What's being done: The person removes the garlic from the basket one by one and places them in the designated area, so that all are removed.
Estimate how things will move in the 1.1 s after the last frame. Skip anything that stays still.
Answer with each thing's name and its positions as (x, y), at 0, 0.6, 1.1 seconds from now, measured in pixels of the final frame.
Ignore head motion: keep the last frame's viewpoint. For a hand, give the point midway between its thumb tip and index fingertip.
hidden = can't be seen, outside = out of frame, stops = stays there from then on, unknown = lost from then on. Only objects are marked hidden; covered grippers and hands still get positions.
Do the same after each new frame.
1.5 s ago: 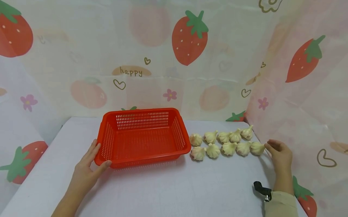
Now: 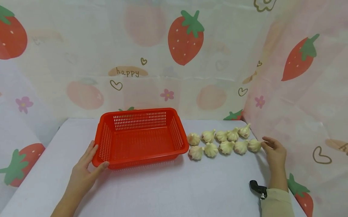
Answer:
right hand: (254, 137) (257, 132) (245, 129)

